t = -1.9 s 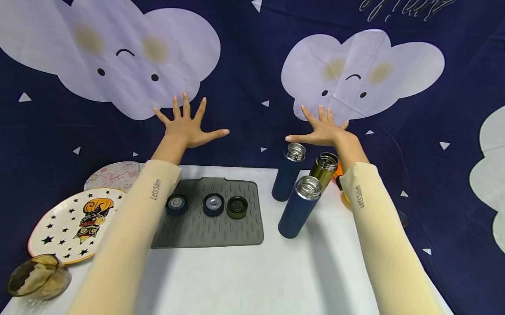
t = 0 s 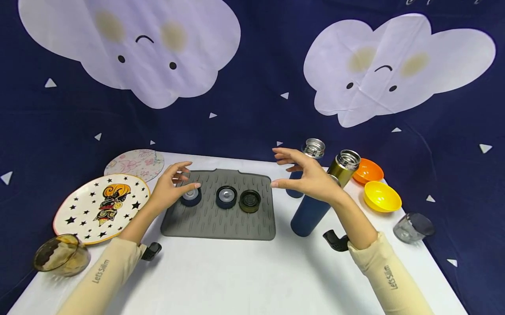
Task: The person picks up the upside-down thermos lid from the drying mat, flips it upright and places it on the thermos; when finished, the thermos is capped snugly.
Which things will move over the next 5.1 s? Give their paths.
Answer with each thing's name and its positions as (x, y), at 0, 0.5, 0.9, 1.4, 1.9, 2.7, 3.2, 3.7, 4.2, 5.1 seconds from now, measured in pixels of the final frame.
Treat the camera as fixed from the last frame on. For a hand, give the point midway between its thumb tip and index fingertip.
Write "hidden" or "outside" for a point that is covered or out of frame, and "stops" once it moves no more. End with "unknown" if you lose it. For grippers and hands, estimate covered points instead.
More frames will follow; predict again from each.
blue thermos lid with black top: (190, 195) (190, 195) (191, 194) (191, 193) (191, 193) (193, 177) (218, 158) (244, 143) (275, 127) (308, 127)
left hand: (195, 173) (190, 184) (190, 188) (190, 191) (190, 194) (192, 179) (219, 159) (248, 144) (274, 128) (310, 128)
right hand: (274, 168) (264, 178) (259, 186) (258, 190) (258, 193) (257, 190) (264, 178) (292, 150) (332, 132) (323, 150)

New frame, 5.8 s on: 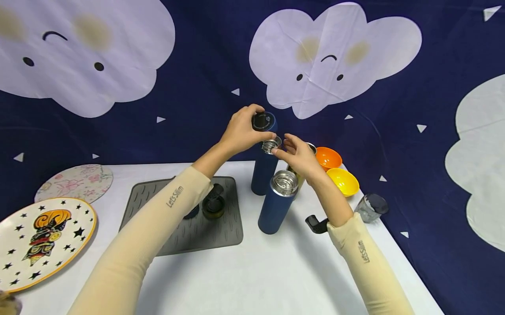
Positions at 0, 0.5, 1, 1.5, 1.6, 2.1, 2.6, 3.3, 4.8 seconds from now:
blue thermos lid with black top: (264, 123) (261, 124) (259, 126) (266, 128) (266, 129) (268, 132) (270, 135) stops
left hand: (270, 123) (267, 123) (264, 125) (272, 127) (272, 128) (274, 132) (276, 135) (275, 137) (277, 127)
right hand: (280, 142) (277, 140) (276, 138) (271, 144) (271, 146) (267, 152) (266, 156) stops

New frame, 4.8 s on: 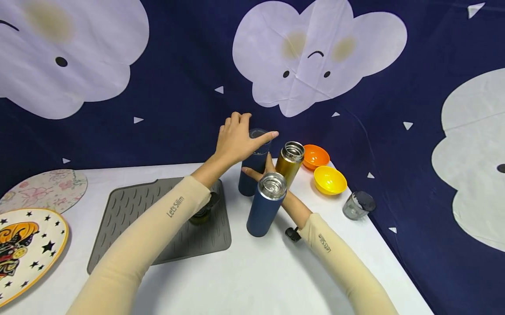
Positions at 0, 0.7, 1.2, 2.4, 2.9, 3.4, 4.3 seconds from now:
left hand: (264, 126) (268, 138) (262, 135) (258, 140) (258, 139) (259, 142) (263, 141)

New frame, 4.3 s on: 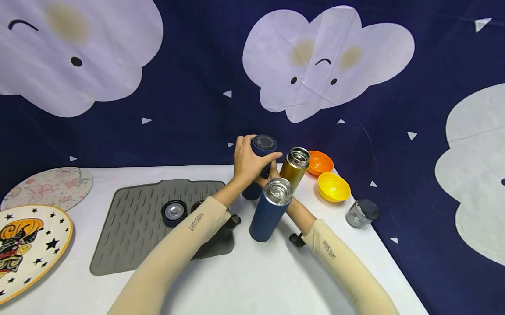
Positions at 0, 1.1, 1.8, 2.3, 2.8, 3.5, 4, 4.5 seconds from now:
left hand: (269, 145) (267, 146) (268, 145) (262, 145) (236, 151) (170, 189) (161, 204) (168, 210)
right hand: (256, 162) (256, 160) (258, 165) (266, 173) (273, 189) (297, 205) (297, 221) (265, 243)

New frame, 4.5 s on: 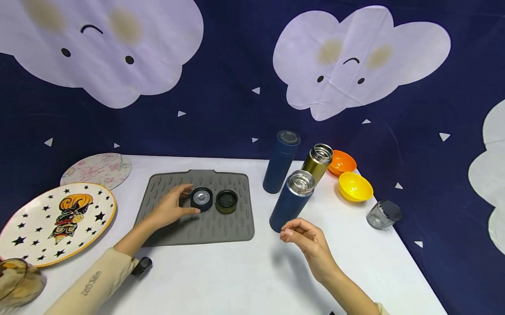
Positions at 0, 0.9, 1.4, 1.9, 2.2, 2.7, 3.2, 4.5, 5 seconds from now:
blue thermos lid with silver top: (201, 199) (200, 198) (194, 198) (202, 206) (203, 209) (213, 207) (215, 214) (279, 167) (306, 170)
left hand: (196, 197) (202, 199) (199, 200) (209, 209) (213, 212) (212, 202) (217, 212) (282, 170) (309, 172)
right hand: (286, 232) (229, 226) (223, 218) (220, 210) (220, 212) (225, 212) (223, 217) (306, 185) (297, 187)

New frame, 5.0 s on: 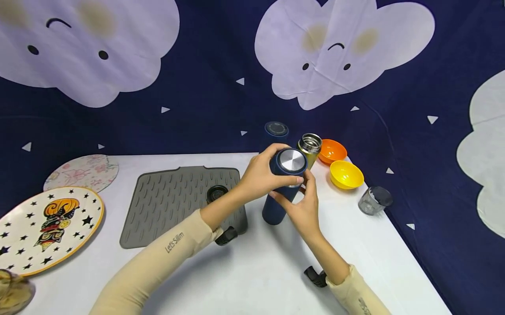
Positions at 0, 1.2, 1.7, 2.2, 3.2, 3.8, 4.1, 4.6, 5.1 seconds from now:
left hand: (297, 164) (297, 168) (286, 167) (295, 170) (292, 167) (288, 165) (293, 169) (294, 171) (288, 165)

